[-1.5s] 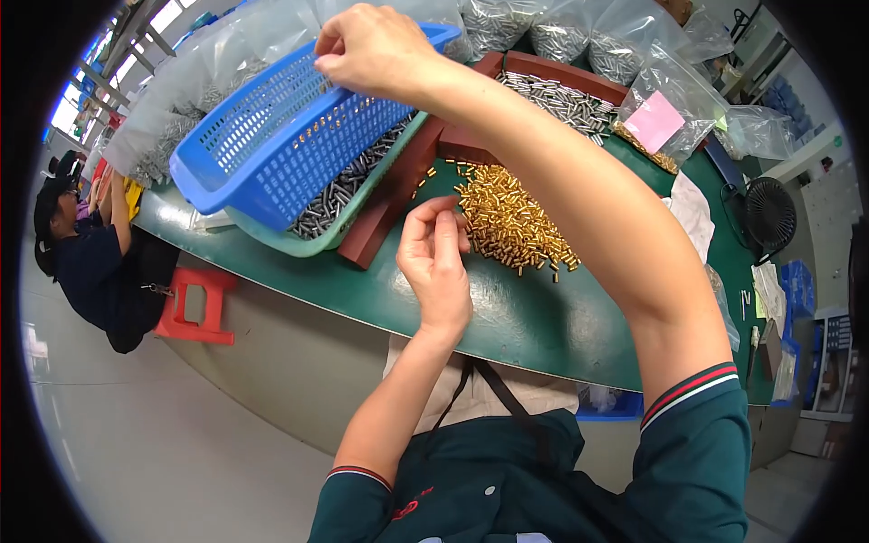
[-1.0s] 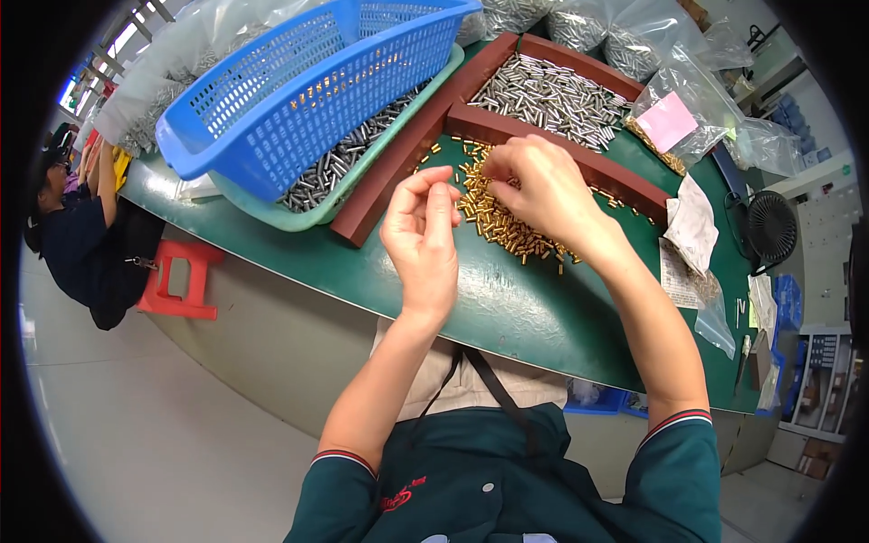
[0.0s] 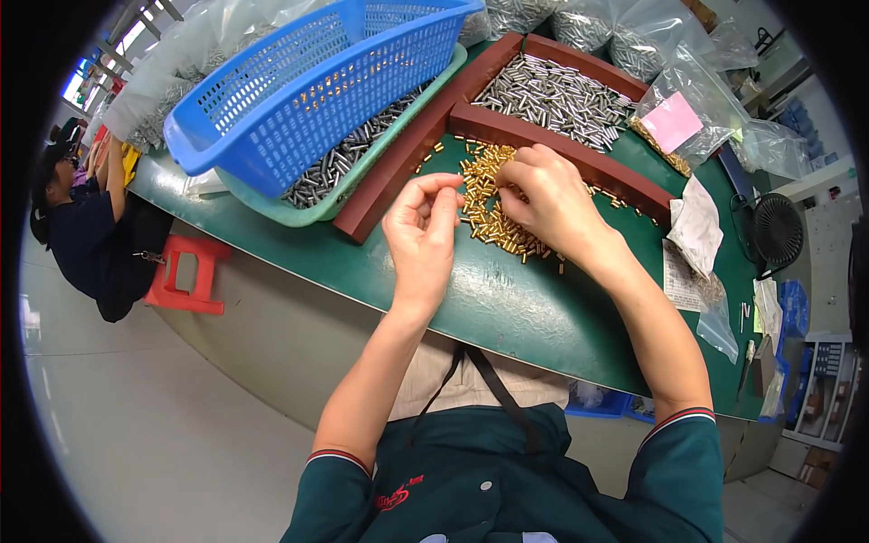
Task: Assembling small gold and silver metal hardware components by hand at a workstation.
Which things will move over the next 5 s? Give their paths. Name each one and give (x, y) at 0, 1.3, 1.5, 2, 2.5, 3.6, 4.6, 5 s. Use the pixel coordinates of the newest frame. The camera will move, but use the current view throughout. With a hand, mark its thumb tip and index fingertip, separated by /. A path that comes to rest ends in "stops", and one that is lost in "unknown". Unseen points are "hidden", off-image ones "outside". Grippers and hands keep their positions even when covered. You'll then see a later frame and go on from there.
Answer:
small gold metal parts: hidden (572, 218) (569, 222) (559, 234) (553, 234) (560, 232) (569, 235) (563, 240)
left hand: (451, 191)/(460, 182) (558, 238)/(555, 211) (555, 239)/(551, 217) (543, 231)/(545, 221) (539, 226)/(545, 217) (548, 234)/(548, 220) (557, 237)/(558, 234) (552, 236)/(552, 234)
right hand: (506, 194)/(505, 185) (586, 208)/(574, 202) (585, 211)/(574, 204) (595, 207)/(582, 202) (583, 222)/(574, 222) (562, 239)/(556, 235) (575, 230)/(565, 226) (574, 228)/(559, 229)

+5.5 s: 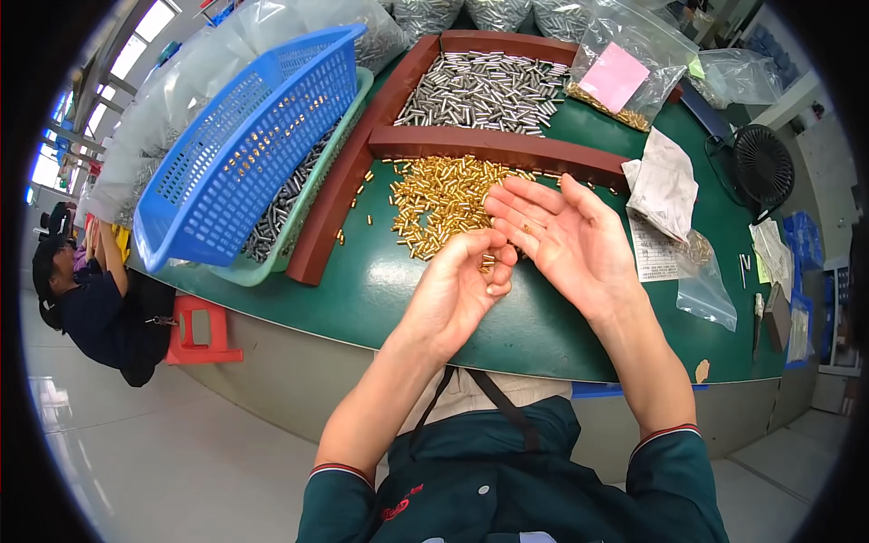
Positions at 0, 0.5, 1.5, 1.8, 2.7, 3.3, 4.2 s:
small gold metal parts: hidden hidden hidden hidden (473, 204) (518, 214) (516, 219)
left hand: (476, 237)/(493, 240) (487, 236)/(498, 246) (270, 140)/(261, 121) (436, 215)/(427, 199) (464, 211)/(463, 203) (504, 220)/(511, 217) (503, 217)/(514, 213)
right hand: (561, 170)/(502, 182) (541, 208)/(469, 196) (505, 210)/(499, 201) (469, 214)/(467, 198) (483, 211)/(488, 200) (515, 218)/(512, 211) (520, 222)/(513, 205)

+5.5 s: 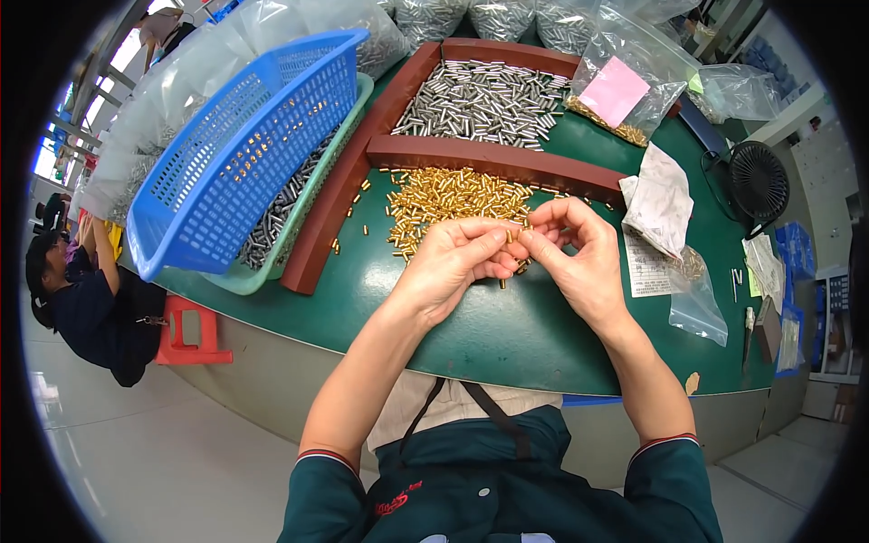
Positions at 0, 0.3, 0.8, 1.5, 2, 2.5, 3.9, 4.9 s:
small gold metal parts: (512, 236) (511, 238) (517, 243) (503, 244) (364, 190) hidden hidden hidden
left hand: (500, 232)/(518, 231) (500, 233)/(518, 238) (501, 234)/(514, 236) (487, 231)/(515, 228) (308, 182)/(339, 143) (159, 122)/(159, 83) (451, 240)/(448, 234) (491, 241)/(489, 239)
right hand: (518, 232)/(523, 221) (518, 235)/(521, 229) (525, 239)/(518, 231) (526, 240)/(516, 225) (539, 227)/(530, 220) (520, 236)/(511, 228) (501, 236)/(502, 228) (510, 253)/(514, 247)

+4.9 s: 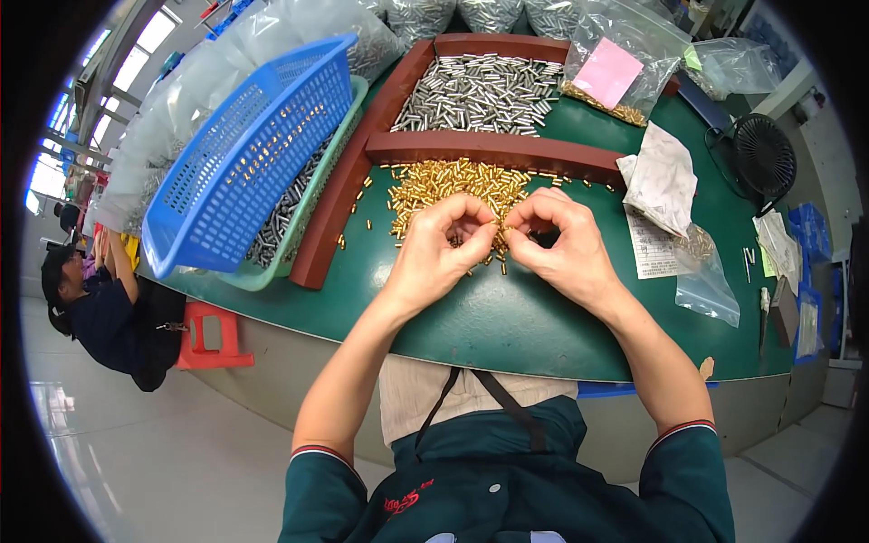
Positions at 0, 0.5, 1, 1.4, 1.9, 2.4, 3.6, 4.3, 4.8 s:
small gold metal parts: (500, 228) (504, 227) (510, 221) (513, 224) (510, 231) (507, 229) (504, 247) (501, 246) (444, 221)
left hand: (489, 227)/(488, 225) (494, 224)/(499, 214) (492, 221)/(507, 222) (489, 221)/(507, 227) (489, 225)/(510, 231) (483, 220)/(509, 222) (488, 232)/(515, 241) (480, 231)/(518, 242) (417, 208)/(448, 210)
right hand: (509, 238)/(512, 232) (504, 233)/(505, 232) (508, 229)/(511, 225) (516, 223)/(510, 224) (522, 221)/(511, 223) (527, 216)/(513, 223) (512, 236)/(522, 235) (524, 225)/(523, 225) (520, 222)/(519, 224)

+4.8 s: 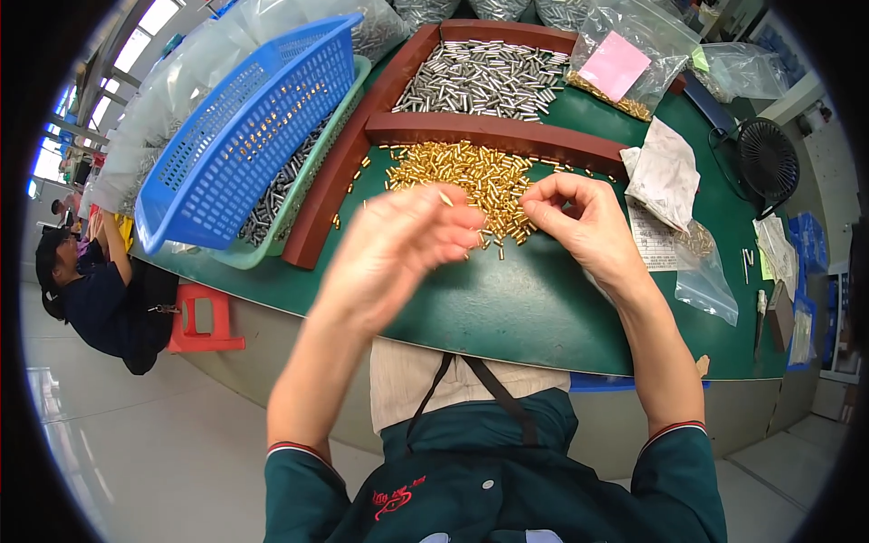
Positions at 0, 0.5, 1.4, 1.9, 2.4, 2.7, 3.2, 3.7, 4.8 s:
small gold metal parts: hidden hidden hidden hidden hidden hidden (486, 200) (485, 198) (496, 216)
left hand: (420, 184)/(451, 190) (165, 118)/(165, 121) (426, 211)/(422, 205) (424, 220)/(422, 215) (442, 216)/(430, 210) (440, 213)/(437, 210) (479, 204)/(475, 196) (477, 208)/(473, 200) (482, 211)/(497, 230)
right hand: (523, 207)/(521, 209) (517, 210)/(515, 211) (491, 225)/(489, 216) (494, 227)/(496, 218) (493, 229)/(496, 221) (494, 235)/(498, 228) (490, 208)/(496, 200) (488, 210)/(487, 185) (496, 219)/(493, 218)

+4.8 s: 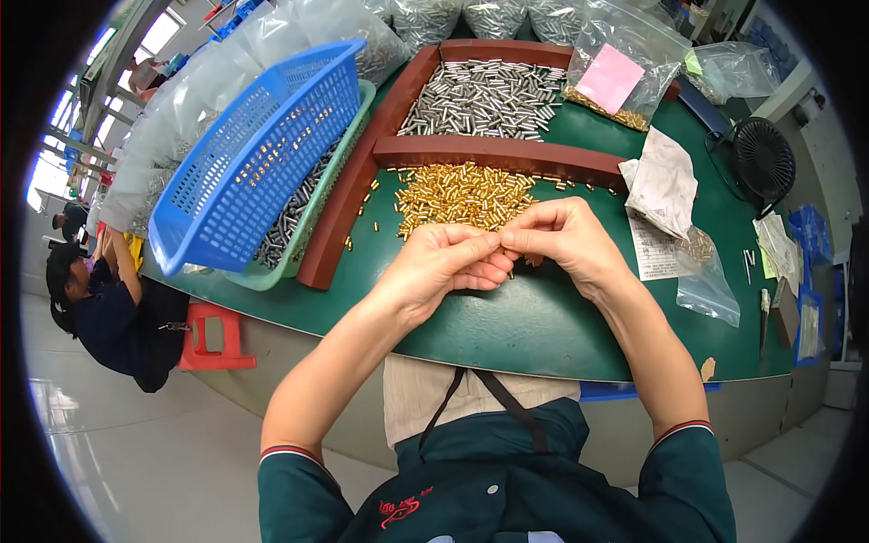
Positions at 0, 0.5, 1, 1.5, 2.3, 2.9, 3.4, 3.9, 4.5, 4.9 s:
small gold metal parts: (500, 236) (502, 238) (501, 239) (491, 251) (470, 264) hidden hidden hidden hidden hidden
left hand: (486, 232)/(502, 249) (488, 235)/(505, 250) (483, 236)/(504, 249) (475, 235)/(502, 252) (476, 233)/(490, 252) (179, 153)/(177, 150) (378, 191)/(369, 187) (483, 234)/(478, 225) (487, 225)/(493, 217) (487, 228)/(494, 218)
right hand: (500, 239)/(497, 238) (510, 227)/(503, 236) (512, 229)/(508, 234) (497, 248)/(497, 245) (501, 237)/(496, 234) (521, 216)/(518, 214) (504, 230)/(509, 225) (503, 225)/(510, 221) (520, 208)/(511, 217) (509, 223)/(502, 221)

